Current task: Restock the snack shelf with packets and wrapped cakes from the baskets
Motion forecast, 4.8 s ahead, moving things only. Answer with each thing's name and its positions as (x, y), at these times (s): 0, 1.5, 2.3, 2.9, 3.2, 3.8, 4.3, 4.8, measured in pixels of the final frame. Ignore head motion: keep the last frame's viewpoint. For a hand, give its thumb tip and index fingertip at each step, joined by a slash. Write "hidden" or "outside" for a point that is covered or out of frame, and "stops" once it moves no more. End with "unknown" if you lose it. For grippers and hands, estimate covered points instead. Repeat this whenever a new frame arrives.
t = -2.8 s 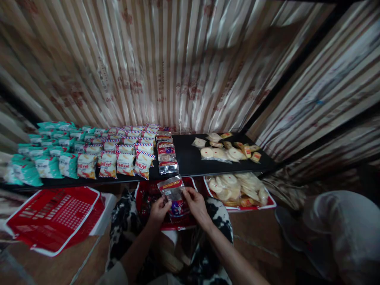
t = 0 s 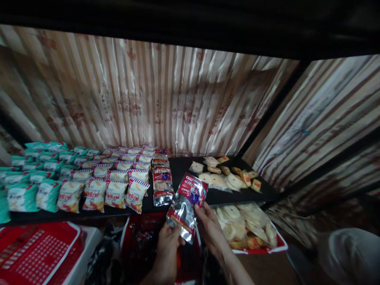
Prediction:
red and silver foil snack packet: (187, 207) (161, 161) stops
left hand: (185, 221)/(181, 223) (164, 184)/(162, 174) (167, 190)/(169, 182) (167, 180)/(165, 172) (169, 180)/(166, 174) (169, 180)/(167, 172) (165, 233)/(171, 229) (162, 254)/(161, 250)
right hand: (195, 205)/(193, 200) (165, 163)/(167, 158) (170, 166)/(168, 162) (160, 158)/(158, 154) (156, 159)/(161, 153) (159, 156)/(162, 152) (187, 188)/(185, 186) (159, 243)/(155, 238)

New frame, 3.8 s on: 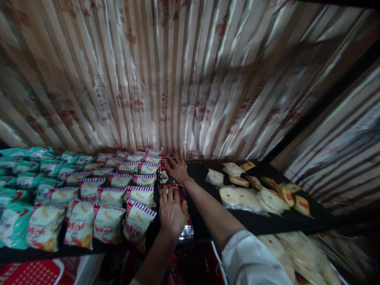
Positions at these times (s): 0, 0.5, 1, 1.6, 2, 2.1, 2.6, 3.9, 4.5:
red and silver foil snack packet: hidden hidden hidden hidden outside outside outside (216, 274) (174, 183)
left hand: (183, 200)/(178, 188) outside outside outside outside outside outside outside (176, 222)/(177, 204)
right hand: (166, 165)/(169, 158) (214, 224)/(208, 217) outside/(164, 280) (171, 273)/(166, 273) outside outside outside (228, 268)/(218, 250) (181, 184)/(181, 178)

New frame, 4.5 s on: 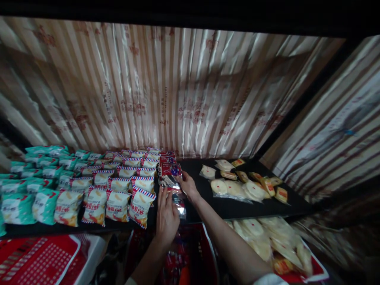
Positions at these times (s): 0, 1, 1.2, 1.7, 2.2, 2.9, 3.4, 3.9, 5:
red and silver foil snack packet: hidden hidden hidden hidden hidden hidden (170, 257) (180, 277) (180, 195)
left hand: (172, 204)/(173, 191) (171, 204)/(170, 194) (171, 205)/(171, 194) (174, 254)/(183, 243) outside unknown
right hand: (177, 176)/(177, 171) (177, 178)/(177, 173) (178, 180)/(178, 175) (181, 191)/(178, 186) (176, 276)/(172, 273) (174, 269)/(173, 252) (174, 277)/(173, 284) (190, 270)/(181, 239) (184, 197)/(185, 189)

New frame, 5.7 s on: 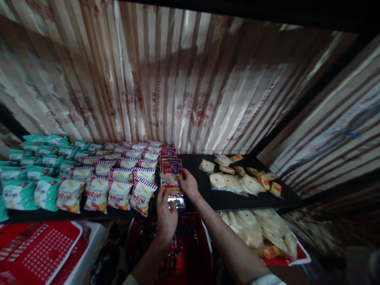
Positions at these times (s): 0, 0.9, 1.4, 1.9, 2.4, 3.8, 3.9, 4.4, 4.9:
red and silver foil snack packet: hidden hidden hidden hidden (168, 240) (207, 223) (214, 212) (209, 199) (180, 167)
left hand: (169, 202)/(170, 190) (167, 224)/(175, 218) unknown
right hand: (179, 175)/(179, 169) (192, 191)/(191, 184) (169, 261)/(165, 258) (168, 262)/(164, 254) (172, 266)/(169, 271) (223, 243)/(218, 235) (226, 229)/(224, 224) (218, 206)/(217, 206) (187, 168)/(188, 164)

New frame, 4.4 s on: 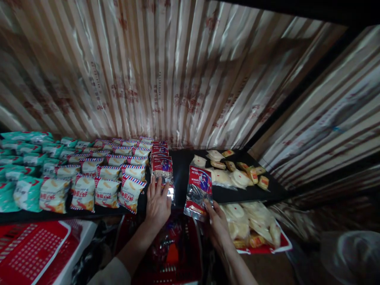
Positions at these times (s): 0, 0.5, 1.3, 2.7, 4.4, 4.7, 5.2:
red and silver foil snack packet: (199, 193) (172, 162) hidden (160, 150) stops
red and silver foil snack packet: hidden hidden hidden hidden hidden (163, 232) (167, 243)
left hand: (168, 196)/(169, 183) (168, 197)/(170, 184) (167, 196)/(170, 183) (168, 195)/(170, 182) (155, 237)/(154, 238) (155, 232)/(156, 236) (159, 254)/(165, 256)
right hand: (205, 201)/(205, 200) (177, 163)/(179, 160) unknown

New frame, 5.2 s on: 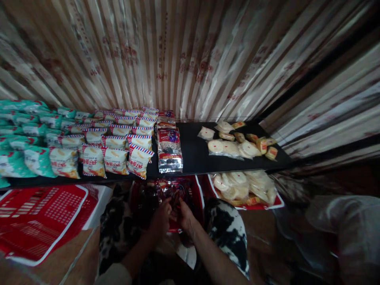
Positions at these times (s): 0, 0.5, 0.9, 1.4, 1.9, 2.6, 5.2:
red and silver foil snack packet: (175, 202) (184, 208) (189, 207) (189, 160) (174, 133) (168, 130) (169, 131)
left hand: (169, 210)/(173, 211) (179, 252)/(189, 245) (186, 236)/(185, 220) (184, 185)/(177, 168) (175, 154)/(175, 140) (171, 147)/(171, 136) (162, 202)/(161, 200)
right hand: (178, 197)/(174, 202) (192, 218)/(189, 215) (202, 227)/(195, 217) (202, 165)/(199, 158) (179, 125)/(180, 123) (173, 127)/(174, 122) (169, 200)/(168, 204)

